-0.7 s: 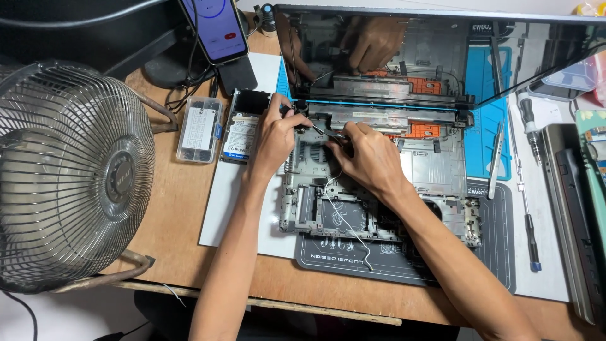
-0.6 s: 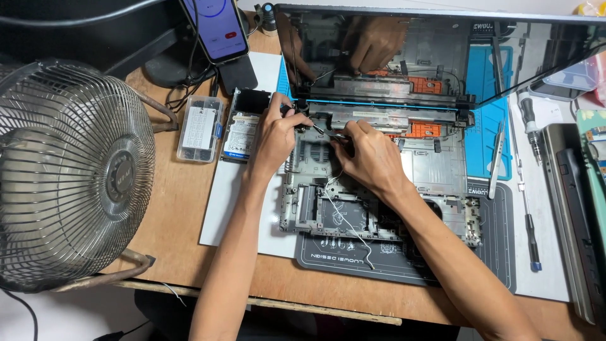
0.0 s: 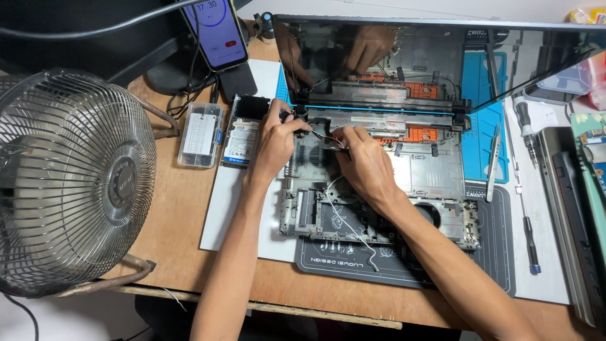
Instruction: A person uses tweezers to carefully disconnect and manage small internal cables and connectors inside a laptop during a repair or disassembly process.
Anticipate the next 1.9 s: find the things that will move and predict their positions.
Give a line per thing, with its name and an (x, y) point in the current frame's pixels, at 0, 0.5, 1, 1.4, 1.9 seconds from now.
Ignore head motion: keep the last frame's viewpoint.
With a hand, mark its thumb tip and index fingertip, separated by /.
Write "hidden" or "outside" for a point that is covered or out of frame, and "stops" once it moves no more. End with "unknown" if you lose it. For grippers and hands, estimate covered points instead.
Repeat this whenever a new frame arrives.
thin white antenna cable: (331, 204) (336, 202) (339, 200) (342, 198) (341, 193)
right hand: (341, 156)/(337, 138) (336, 152)/(331, 138) (331, 145)/(329, 140) (328, 142)/(329, 140) (330, 139)/(328, 135)

